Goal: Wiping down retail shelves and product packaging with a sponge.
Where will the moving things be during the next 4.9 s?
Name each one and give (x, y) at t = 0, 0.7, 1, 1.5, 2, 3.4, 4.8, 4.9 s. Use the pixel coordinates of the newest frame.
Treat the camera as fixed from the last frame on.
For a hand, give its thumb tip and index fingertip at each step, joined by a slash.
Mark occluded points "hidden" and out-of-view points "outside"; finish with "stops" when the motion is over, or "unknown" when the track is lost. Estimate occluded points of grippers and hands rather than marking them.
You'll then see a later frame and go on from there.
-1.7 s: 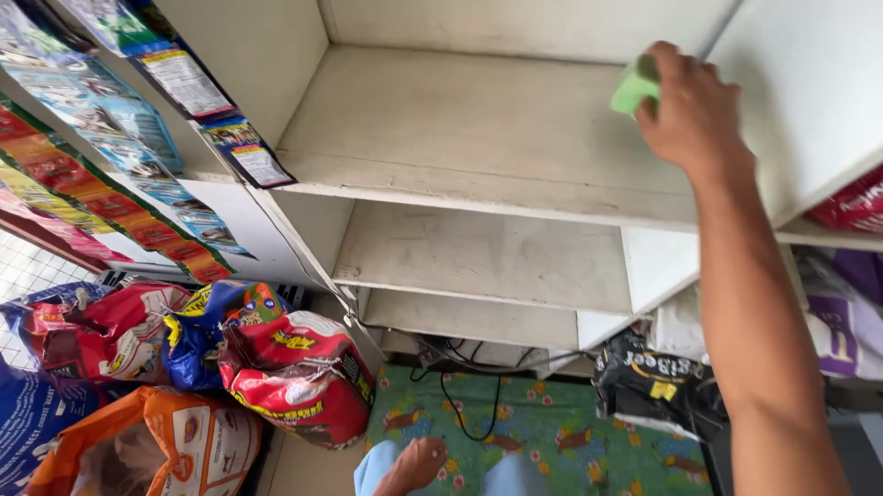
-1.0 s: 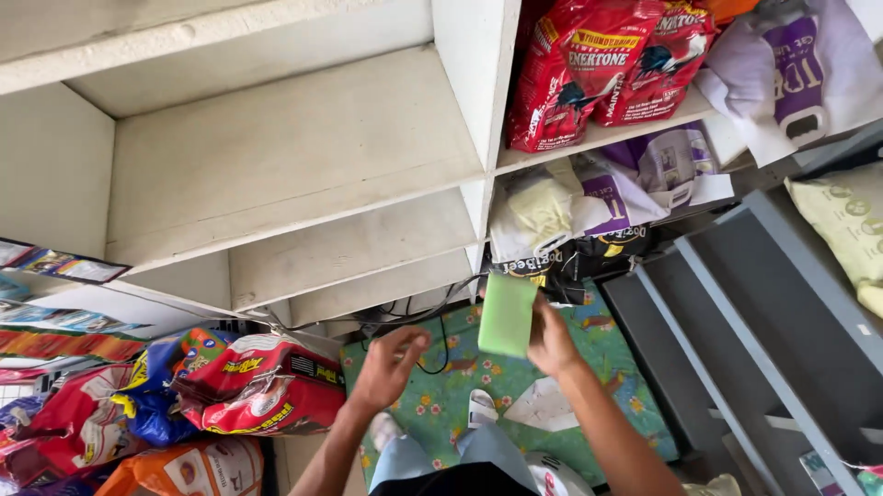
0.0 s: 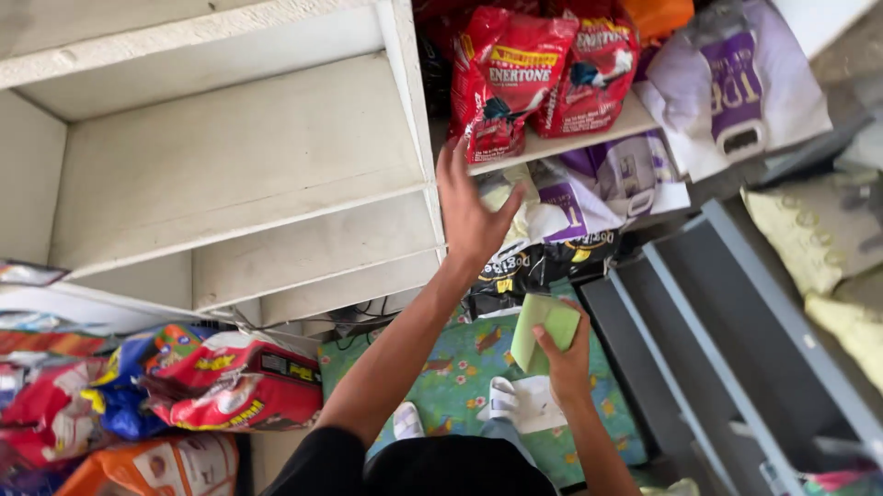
green sponge: (544, 333) (605, 297) (609, 290) (580, 282) (436, 301) (416, 325) (453, 286) (418, 307)
red Enertone feed bag: (505, 83) (486, 74) (481, 92) (474, 272) (382, 302) (362, 340) stops
left hand: (525, 186)/(467, 141) (506, 113)/(440, 81) (502, 126)/(436, 92) (449, 292)/(456, 269) (367, 325)/(334, 277) (328, 338)/(338, 321) (304, 344)/(326, 349) (304, 341)/(327, 342)
right hand: (535, 330)/(564, 298) (599, 296)/(615, 264) (603, 292)/(619, 257) (575, 296)/(592, 235) (395, 344)/(431, 258) (386, 339)/(388, 299) (409, 306)/(429, 227) (391, 341)/(402, 254)

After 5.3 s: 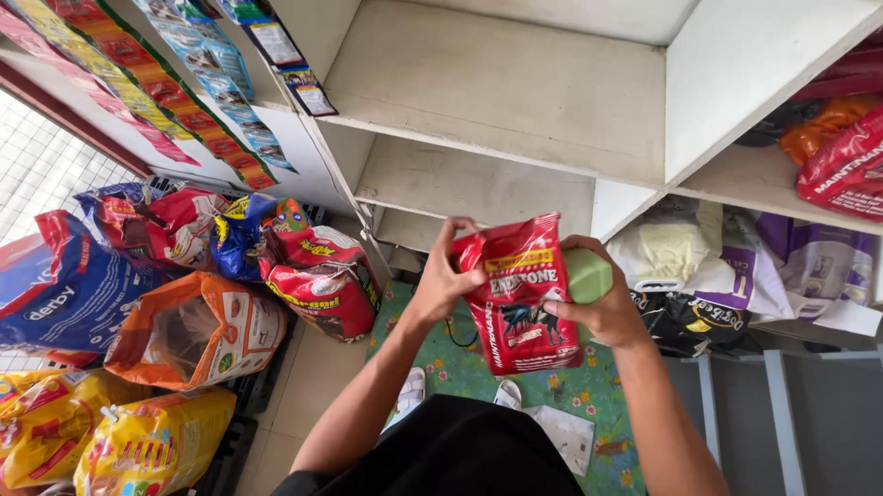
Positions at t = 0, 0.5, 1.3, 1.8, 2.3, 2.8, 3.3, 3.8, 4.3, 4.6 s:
green sponge: (586, 276) (590, 272) (520, 259) (552, 247) (494, 322) (535, 213) (513, 357) (498, 261) (565, 198) (514, 264)
red Enertone feed bag: (520, 295) (520, 291) (506, 274) (506, 273) (503, 257) (504, 274) (497, 272) (504, 263) (505, 267) (499, 260)
left hand: (488, 281)/(489, 228) (478, 262)/(494, 263) (470, 224)/(483, 233) (478, 228)/(492, 231) (463, 211)/(478, 216) (456, 238)/(478, 232) (454, 229)/(478, 242) (487, 204)/(486, 206) (461, 221)/(477, 223) (447, 212)/(478, 226)
right hand: (539, 316)/(558, 249) (542, 292)/(565, 241) (504, 278)/(500, 244) (519, 273)/(549, 215) (482, 332)/(471, 311) (513, 241)/(527, 186) (500, 374)/(498, 327) (484, 286)/(478, 240) (543, 241)/(556, 180) (499, 289)/(496, 242)

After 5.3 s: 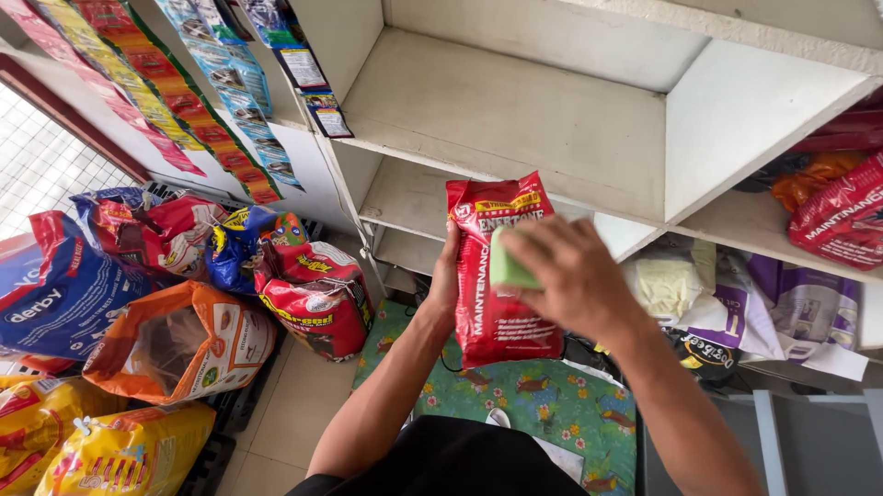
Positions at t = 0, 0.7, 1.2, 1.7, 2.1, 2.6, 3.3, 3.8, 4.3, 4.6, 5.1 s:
green sponge: (515, 259) (524, 201) (530, 250) (521, 243) (492, 353) (523, 253) (556, 241) (513, 391) (579, 230) (570, 298) (556, 312)
red Enertone feed bag: (505, 273) (509, 296) (500, 297) (506, 303) (507, 287) (508, 304) (507, 311) (502, 291) (495, 290) (498, 288) (520, 306)
left hand: (446, 219)/(483, 236) (469, 240)/(491, 255) (467, 243)/(489, 256) (477, 250)/(495, 263) (462, 240)/(492, 255) (479, 251)/(500, 264) (465, 251)/(490, 281) (453, 244)/(484, 260) (438, 242)/(474, 263) (438, 241)/(472, 260) (463, 244)/(488, 222)
right hand: (500, 282)/(501, 235) (510, 223)/(510, 173) (511, 283)/(521, 219) (513, 263)/(508, 221) (489, 344)/(471, 330) (512, 269)/(505, 236) (537, 268)/(544, 227) (507, 385)/(492, 376) (554, 254)/(573, 209) (540, 313)/(551, 260) (534, 330)/(530, 297)

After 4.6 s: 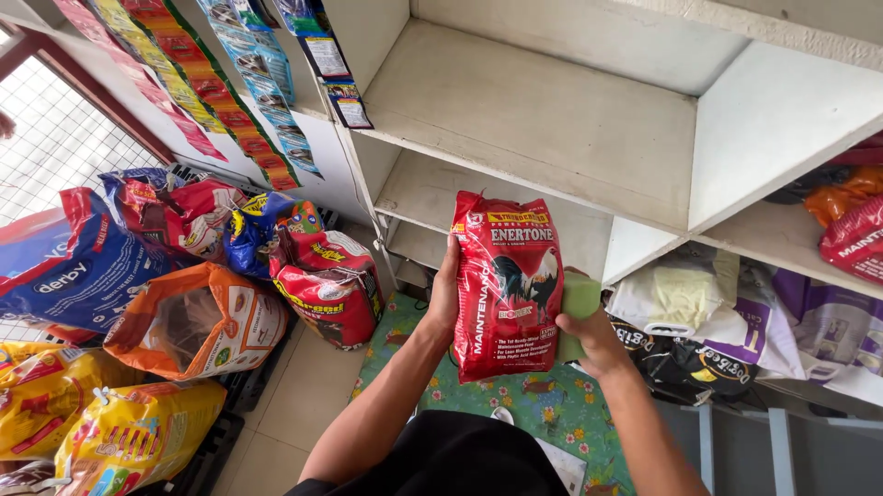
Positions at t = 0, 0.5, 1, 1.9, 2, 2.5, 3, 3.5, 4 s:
green sponge: (579, 299) (564, 313) (551, 325) (552, 345) (554, 349) (513, 343) (571, 212) (485, 388) (545, 231)
red Enertone feed bag: (506, 287) (528, 305) (489, 292) (499, 296) (496, 302) (516, 316) (507, 318) (511, 297) (509, 326)
left hand: (446, 237)/(480, 256) (472, 241)/(498, 219) (458, 249)/(494, 253) (463, 269)/(487, 276) (463, 271)/(484, 276) (491, 273)/(509, 272) (487, 275)/(499, 270) (483, 270)/(497, 266) (489, 277)/(503, 275)
right hand: (548, 314)/(561, 259) (541, 330)/(538, 296) (530, 315)/(538, 291) (514, 376)/(557, 318) (536, 374)/(563, 313) (506, 347)/(492, 321) (548, 235)/(568, 182) (478, 386)/(478, 366) (529, 243)/(546, 210)

